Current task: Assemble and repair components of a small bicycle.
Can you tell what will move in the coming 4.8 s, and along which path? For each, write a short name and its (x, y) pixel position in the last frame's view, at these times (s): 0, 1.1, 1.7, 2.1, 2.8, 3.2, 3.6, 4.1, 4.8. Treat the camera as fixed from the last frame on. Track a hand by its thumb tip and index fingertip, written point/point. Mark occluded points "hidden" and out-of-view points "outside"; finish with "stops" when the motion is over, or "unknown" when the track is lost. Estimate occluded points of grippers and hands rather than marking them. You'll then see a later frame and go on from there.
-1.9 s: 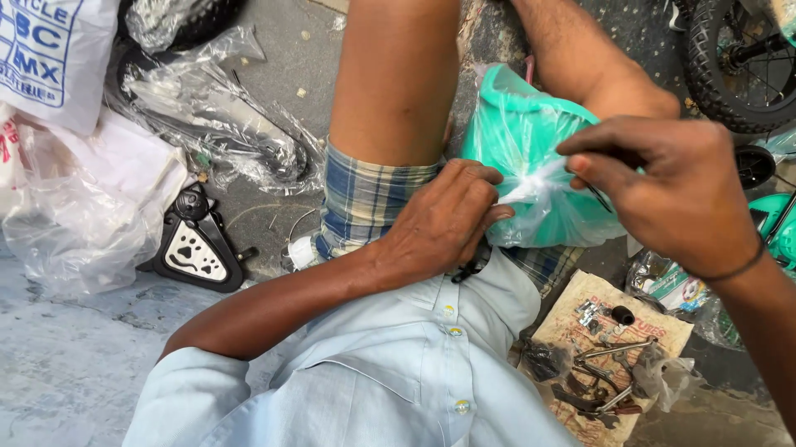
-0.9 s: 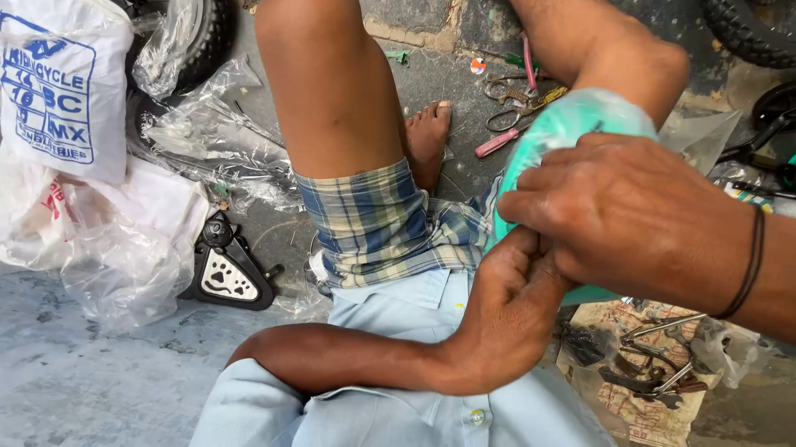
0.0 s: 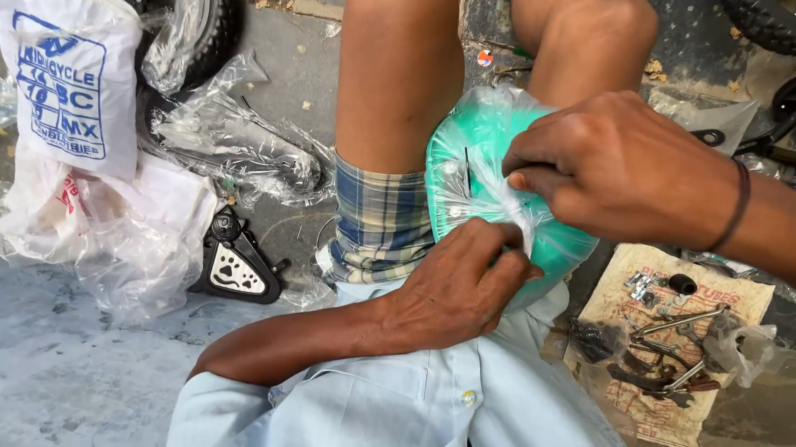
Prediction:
green bicycle seat in clear plastic bag: (504, 192) (506, 184) (508, 199) (510, 206) outside (107, 236) (288, 257) stops
translucent bag of small hardware: (703, 124) (703, 124) (703, 124) (703, 124) (703, 124) (703, 124) (703, 124) (703, 124) outside
pink-handled pliers: (533, 45) (533, 45) (533, 45) (533, 45) (533, 45) (533, 45) (547, 54) (556, 141) (542, 173)
left hand: (528, 282)/(514, 268) (492, 215)/(487, 207) (499, 233)/(499, 205) (488, 271)/(475, 261) (305, 109)/(313, 122) (196, 222)/(158, 221) outside outside unknown
right hand: (520, 187)/(518, 175) (531, 207)/(525, 190) (537, 209)/(515, 207) (533, 195)/(541, 183) (752, 171)/(751, 191) (475, 74)/(502, 60) (453, 43)/(500, 15) (515, 177)/(520, 163) (735, 381)/(760, 413)

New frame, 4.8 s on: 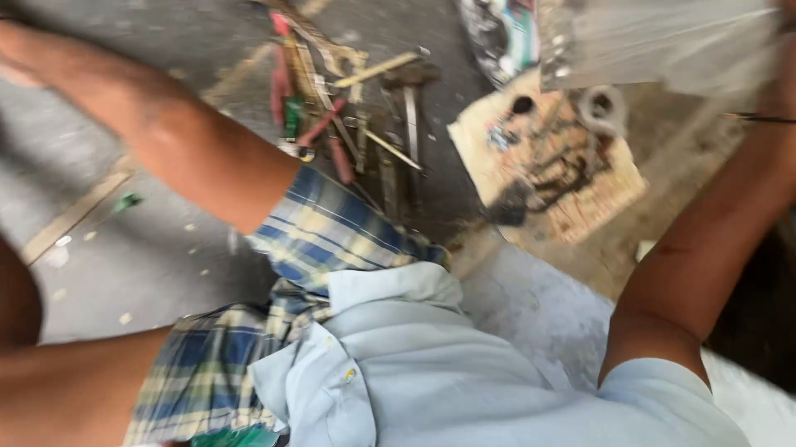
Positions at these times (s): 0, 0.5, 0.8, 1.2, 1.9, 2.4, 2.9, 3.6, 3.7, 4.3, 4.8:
translucent bag of small hardware: (653, 43) (638, 124) hidden hidden hidden hidden hidden hidden hidden hidden hidden
round cartoon-printed wheel disc: hidden hidden hidden outside outside outside (6, 22) (108, 83) (113, 88) (158, 70) (731, 19)
round cartoon-printed wheel disc: hidden hidden hidden outside outside outside outside (126, 64) (129, 70) (174, 72) (733, 22)
small teal bicycle frame with rear wheel: (20, 186) (20, 186) (20, 186) (20, 186) (20, 186) outside outside outside outside hidden hidden
right hand: (587, 99)/(622, 98) (575, 164)/(596, 149) (542, 121)/(555, 99) (289, 55)/(285, 33) outside outside outside (162, 47)/(152, 15) (155, 45)/outside (184, 39)/(190, 28) (747, 85)/(712, 85)

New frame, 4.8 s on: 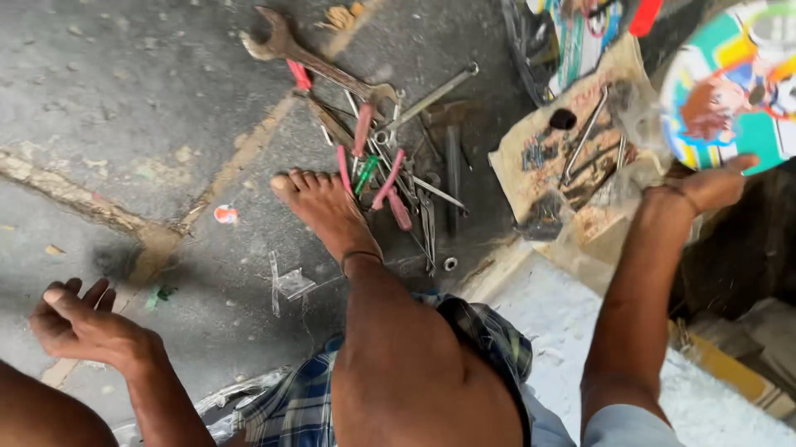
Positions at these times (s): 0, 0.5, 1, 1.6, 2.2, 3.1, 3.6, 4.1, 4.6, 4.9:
round cartoon-printed wheel disc: (740, 89) (730, 192) (617, 208) stops
round cartoon-printed wheel disc: (740, 89) (729, 192) (617, 208) stops
small teal bicycle frame with rear wheel: hidden hidden hidden outside outside outside (113, 188) (197, 307) (260, 251) (248, 286)
black brake caliper with cable: hidden hidden hidden hidden hidden hidden (253, 375) (275, 371) (287, 333) (274, 359)
left hand: (55, 298)/(63, 294) (109, 295)/(112, 285) (149, 264)/(150, 261) (79, 190)/(85, 184) (109, 266)/(116, 253) outside (286, 407)/(230, 386) (250, 350)/(265, 348) (262, 324)/(273, 322) (237, 353)/(224, 340)
right hand: (748, 152)/(714, 144) (743, 214)/(726, 214) (704, 206)/(700, 211) outside outside outside outside (235, 355)/(116, 325) unknown

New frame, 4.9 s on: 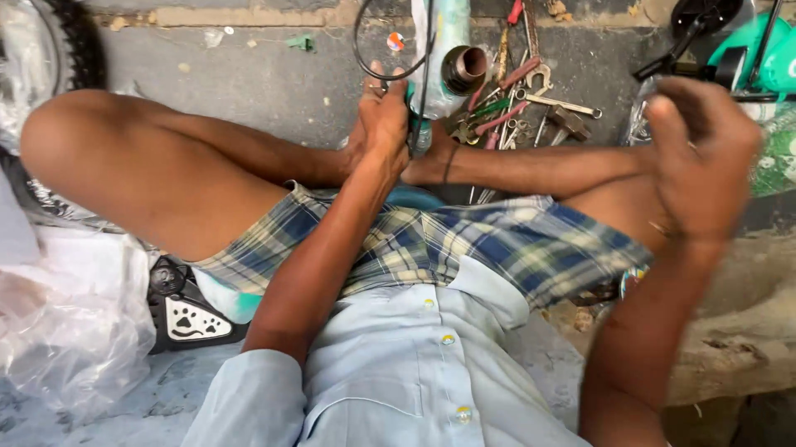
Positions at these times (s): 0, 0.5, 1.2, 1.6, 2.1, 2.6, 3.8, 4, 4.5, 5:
small teal bicycle frame with rear wheel: (453, 43) (448, 73) (427, 77) (389, 56) (388, 57) (413, 74) (408, 60) (411, 52) (411, 46) (438, 40)
black brake caliper with cable: (400, 112) (386, 109) (398, 142) (381, 143) (389, 143) (392, 149) (395, 143) (398, 142) (400, 140) (408, 137)
small steel spanner: hidden hidden (535, 148) (571, 97) (467, 134) (437, 150) (450, 123) (452, 117) stops
left hand: (400, 74)/(395, 63) (390, 97)/(385, 88) (400, 107)/(406, 106) (377, 114)/(387, 116) (390, 105)/(397, 118) (399, 113)/(409, 118) (396, 120)/(405, 116) (399, 115)/(405, 117) (404, 108)/(404, 119) (418, 113)/(424, 126)
right hand: (652, 99)/(666, 82) (558, 93)/(563, 90) (532, 140)/(538, 137) (561, 97)/(566, 91) (477, 147)/(472, 138) (439, 165)/(445, 135) (474, 103)/(474, 98) (463, 105)/(456, 110) (457, 105)/(451, 106) (465, 104)/(457, 114)

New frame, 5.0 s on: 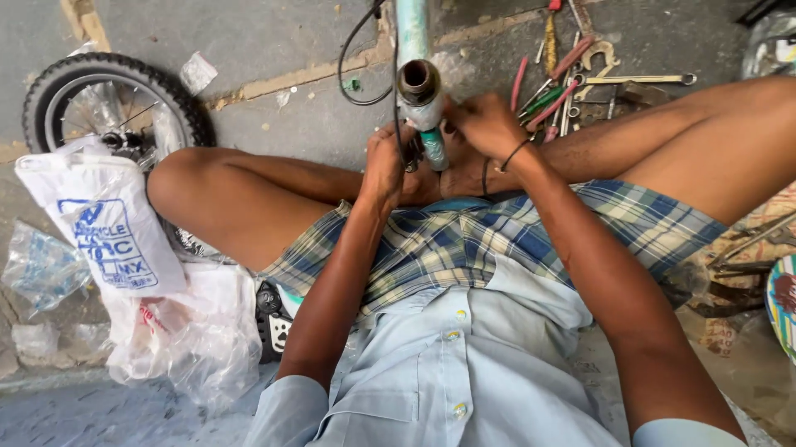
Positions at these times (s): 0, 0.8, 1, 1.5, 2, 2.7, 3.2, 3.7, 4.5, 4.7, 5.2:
small teal bicycle frame with rear wheel: (415, 56) (429, 54) (433, 52) (427, 67) (474, 69) (474, 69) (474, 69) (477, 34) (455, 44) (448, 49) (460, 51)
black brake caliper with cable: (408, 147) (411, 150) (411, 152) (413, 149) (387, 187) (398, 196) (398, 191) (280, 176) (255, 329) outside (80, 236)
small steel spanner: (450, 118) (462, 115) (467, 110) (467, 45) (512, 174) (482, 170) (520, 155) (527, 57) (493, 76) (495, 81) (543, 55)
left hand: (412, 124)/(422, 134) (416, 125)/(424, 127) (416, 127)/(425, 129) (422, 125)/(429, 132) (393, 146)/(411, 167) (411, 159)/(422, 178) (408, 155)/(424, 179) (388, 180)/(345, 139) (302, 322)/(275, 348) outside (86, 195)/(88, 216)
right hand: (454, 105)/(452, 116) (448, 119)/(448, 118) (450, 118)/(452, 127) (467, 19)/(465, 12) (474, 146)/(479, 128) (455, 166)/(459, 178) (504, 152)/(489, 132) (507, 30)/(505, 34) (480, 40)/(487, 52) (484, 36)/(488, 50) (527, 37)/(502, 32)

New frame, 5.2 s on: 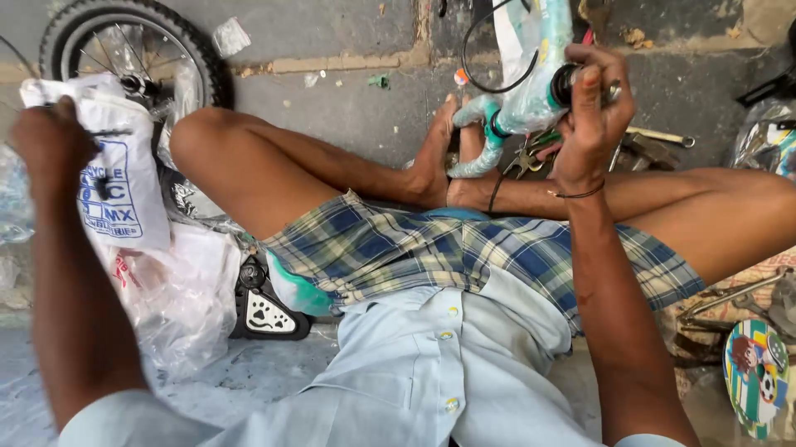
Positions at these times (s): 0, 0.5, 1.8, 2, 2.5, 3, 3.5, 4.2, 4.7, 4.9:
small teal bicycle frame with rear wheel: (545, 68) (509, 65) (436, 72) (475, 78) (476, 68) (475, 74) (489, 64) (473, 56) (478, 50) (493, 33)
black brake caliper with cable: (87, 155) hidden hidden (253, 140) stops
small steel spanner: (612, 93) (557, 100) (456, 93) (489, 94) (505, 50) (507, 57) (517, 59) (539, 111) hidden hidden
left hand: (94, 116)/(88, 139) (429, 137)/(429, 82) (470, 148)/(446, 112) (471, 137)/(457, 100) (462, 126)/(471, 107) (461, 127)/(462, 112) (468, 126)/(479, 112) (471, 127)/(491, 97) (453, 119)/(450, 90) (442, 138)/(435, 109)
right hand: (607, 73)/(576, 63) (512, 75)/(538, 66) (402, 103)/(421, 71) (439, 84)/(482, 45) (452, 56)/(478, 54) (459, 64)/(482, 55) (459, 62)/(490, 51) (539, 114)/(543, 108) (566, 86)/(585, 80) (612, 83)/(633, 75)

